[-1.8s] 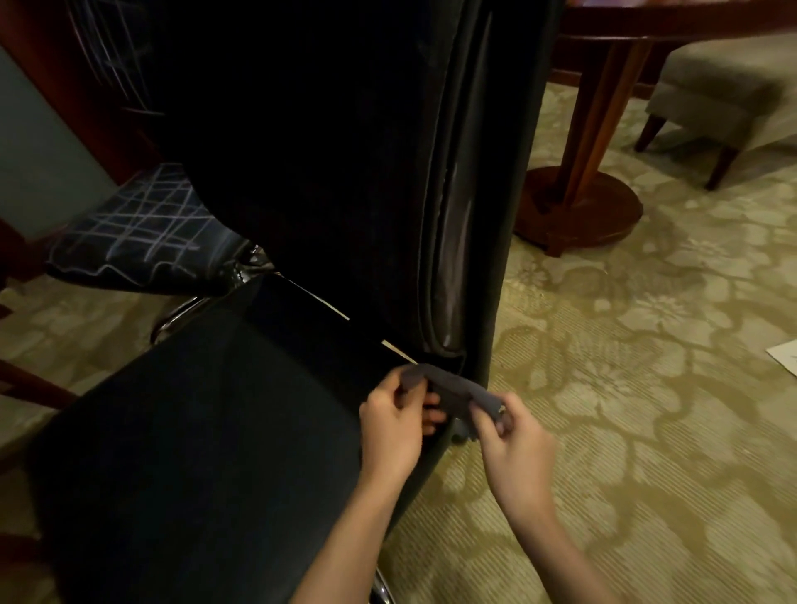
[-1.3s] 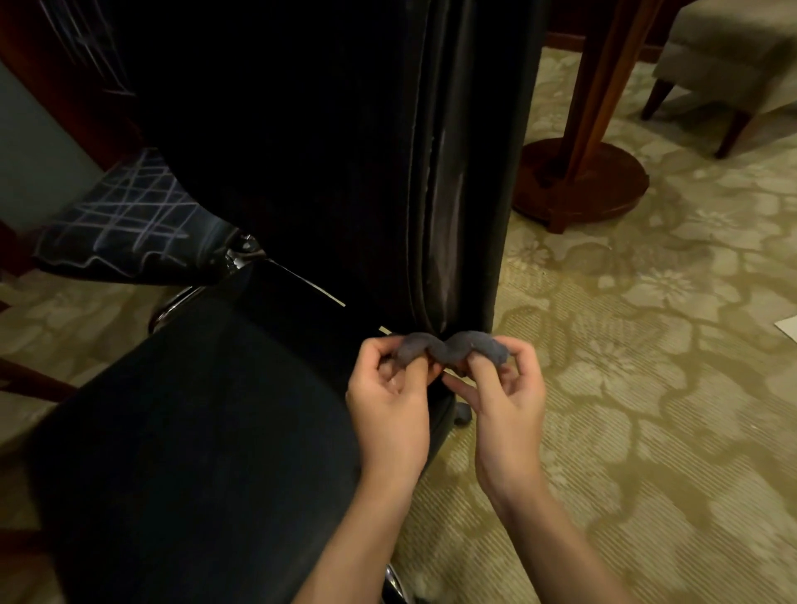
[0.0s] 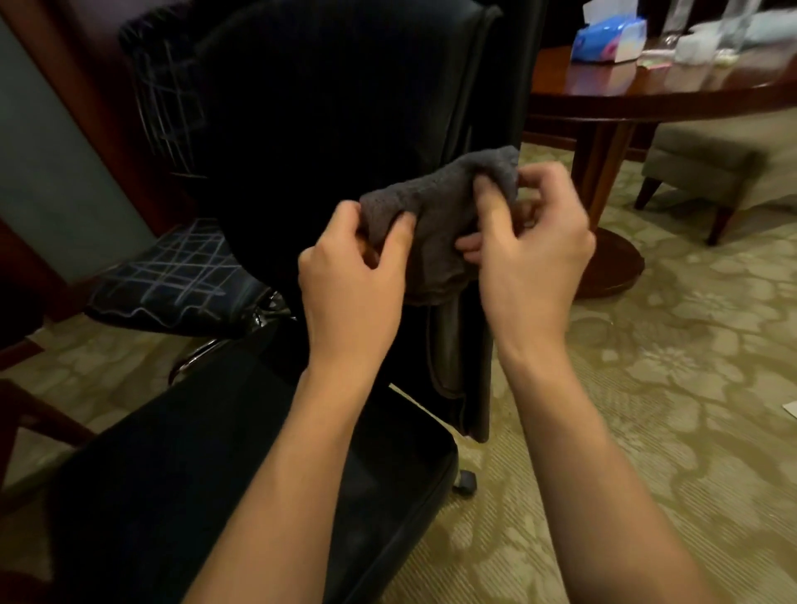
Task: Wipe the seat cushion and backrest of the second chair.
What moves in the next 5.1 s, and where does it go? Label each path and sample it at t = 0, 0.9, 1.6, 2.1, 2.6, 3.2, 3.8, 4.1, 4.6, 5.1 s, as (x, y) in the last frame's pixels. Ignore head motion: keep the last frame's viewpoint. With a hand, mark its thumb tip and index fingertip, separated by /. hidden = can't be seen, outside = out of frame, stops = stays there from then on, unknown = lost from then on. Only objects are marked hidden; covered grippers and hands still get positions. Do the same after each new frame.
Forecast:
gray cleaning cloth: (438, 218) (432, 377) (436, 411) (434, 374) (419, 301) (428, 144) (444, 410) (427, 392) (420, 373) (419, 375)
left hand: (404, 215)/(394, 228) (410, 373)/(409, 378) (419, 414)/(413, 408) (414, 377)/(409, 388) (390, 314)/(397, 328) (406, 118)/(408, 140) (418, 413)/(422, 411) (406, 398)/(418, 392) (402, 375)/(412, 375) (401, 379)/(415, 373)
right hand: (492, 177)/(499, 187) (454, 368)/(460, 373) (461, 405)/(463, 406) (463, 353)/(463, 353) (446, 283)/(449, 278) (461, 138)/(472, 141) (470, 403)/(468, 397) (455, 396)/(453, 391) (448, 368)/(447, 359) (444, 368)/(441, 354)

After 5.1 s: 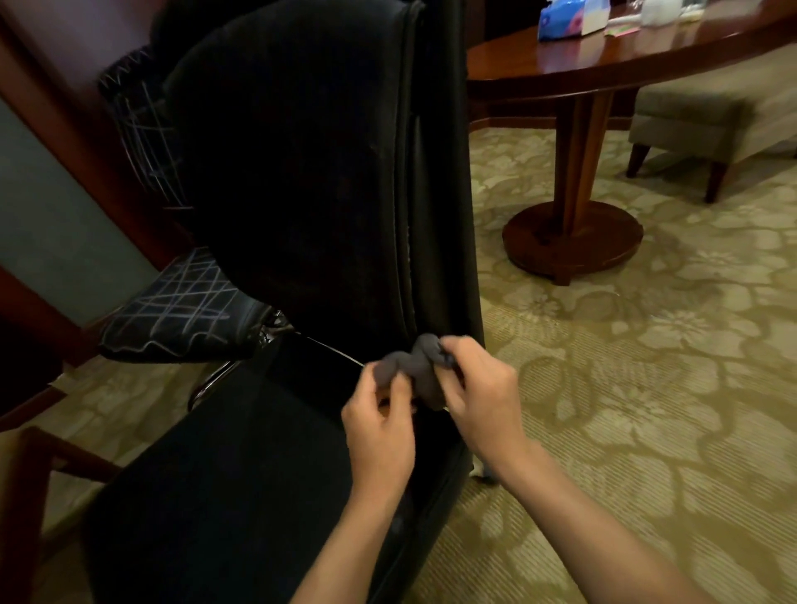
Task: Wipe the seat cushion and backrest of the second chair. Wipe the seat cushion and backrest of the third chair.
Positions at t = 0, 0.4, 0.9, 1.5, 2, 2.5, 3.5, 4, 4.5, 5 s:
gray cleaning cloth: (417, 367) (424, 371) (420, 369) (378, 293) (402, 329) (420, 411) (378, 128) outside outside outside
left hand: (400, 373)/(413, 365) (405, 365)/(409, 369) (404, 368)/(412, 366) (363, 306)/(371, 299) (373, 330)/(384, 332) (395, 410)/(403, 420) (339, 72)/(344, 97) outside outside outside
right hand: (441, 357)/(436, 343) (450, 376)/(450, 366) (446, 367)/(442, 354) (406, 279)/(412, 279) (424, 310)/(429, 316) (441, 385)/(446, 399) (406, 90)/(396, 131) outside outside/(429, 5) outside

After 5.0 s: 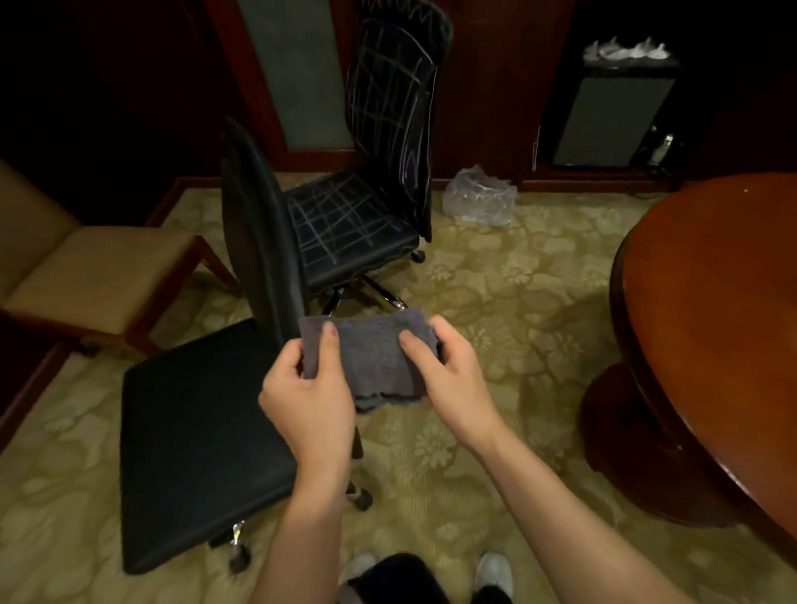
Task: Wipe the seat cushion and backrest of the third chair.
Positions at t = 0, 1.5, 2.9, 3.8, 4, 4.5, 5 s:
gray cleaning cloth: (370, 357) (375, 256) (320, 290) (322, 294) (332, 296) (357, 287) (358, 282)
black swivel chair with chalk marks: (367, 199) (367, 199) (367, 199) (367, 199) (361, 213) stops
left hand: (328, 325)/(342, 353) (361, 261)/(358, 272) (306, 295)/(302, 296) (310, 300)/(300, 301) (319, 304)/(313, 304) (347, 295)/(344, 299) (349, 290)/(344, 294)
right hand: (403, 333)/(399, 344) (388, 251)/(387, 250) (331, 282)/(332, 285) (336, 285)/(335, 286) (346, 286)/(345, 288) (365, 279)/(367, 281) (367, 271)/(370, 273)

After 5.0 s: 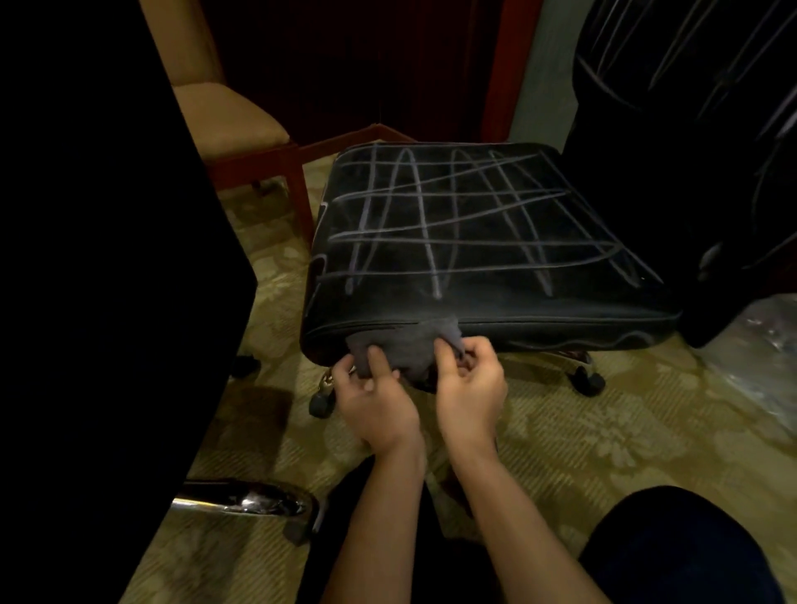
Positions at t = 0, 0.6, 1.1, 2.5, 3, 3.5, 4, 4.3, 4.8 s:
gray cleaning cloth: (406, 349) (373, 346) (424, 335) (473, 321) (516, 326) (480, 332) (467, 330) (579, 343) (624, 341)
left hand: (372, 351)/(360, 350) (339, 338)/(362, 383) (394, 334)/(394, 365) (450, 327)/(440, 350) (489, 336)/(475, 358) (459, 343)/(450, 368) (449, 340)/(449, 370) (554, 350)/(547, 386) (604, 347)/(586, 379)
right hand: (442, 340)/(446, 348) (401, 346)/(386, 370) (452, 337)/(442, 365) (497, 335)/(490, 350) (543, 338)/(542, 353) (509, 344)/(512, 355) (493, 343)/(495, 352) (604, 354)/(595, 366) (648, 352)/(642, 367)

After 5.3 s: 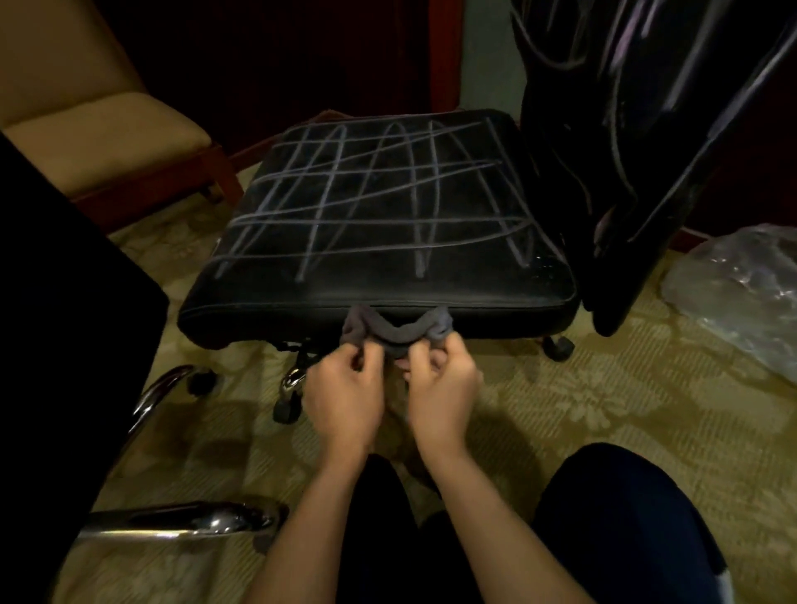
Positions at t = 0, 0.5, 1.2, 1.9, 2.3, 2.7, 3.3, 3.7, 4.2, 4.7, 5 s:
gray cleaning cloth: (397, 330) (432, 328) (455, 341) (547, 329) (432, 387) (359, 304) (260, 240) (279, 284) (215, 235) (141, 106) (155, 108)
black swivel chair with chalk marks: (467, 212) (467, 212) (474, 207) (462, 189) (443, 178) (445, 127) (454, 66) (444, 70) (443, 27) outside outside
left hand: (365, 336)/(369, 377) (404, 330)/(412, 367) (428, 343)/(430, 390) (509, 337)/(502, 396) (400, 402)/(393, 465) (318, 329)/(339, 387) (211, 243)/(259, 304) (224, 278)/(181, 296) (153, 244)/(154, 286) (143, 202)/(81, 128) (118, 161)/(97, 114)
right hand: (419, 341)/(417, 354) (456, 345)/(453, 355) (478, 368)/(477, 385) (579, 332)/(563, 323) (465, 386)/(447, 384) (407, 300)/(389, 299) (309, 242)/(304, 261) (323, 276)/(321, 292) (274, 225)/(258, 249) (174, 163)/(167, 92) (201, 117)/(210, 109)

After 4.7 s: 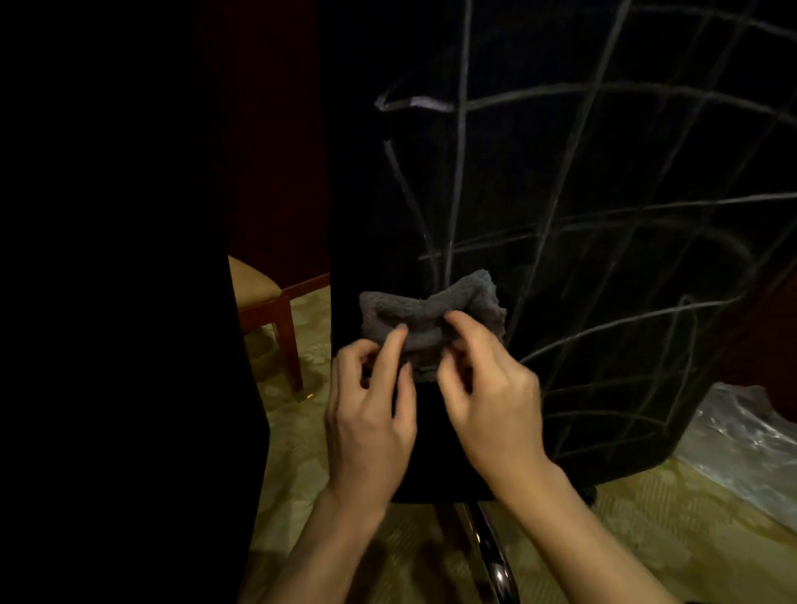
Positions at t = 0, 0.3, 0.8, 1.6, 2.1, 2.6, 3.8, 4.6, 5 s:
gray cleaning cloth: (430, 319) (427, 318) (437, 135) (461, 63) outside outside outside outside (447, 38)
left hand: (401, 365)/(395, 327) (397, 342)/(389, 317) (383, 153)/(385, 135) (420, 92)/(401, 59) outside outside outside outside (389, 70)/(372, 36)
right hand: (447, 349)/(448, 315) (455, 325)/(459, 321) (484, 140)/(495, 146) (513, 43)/(518, 56) outside outside outside outside (501, 21)/(503, 8)

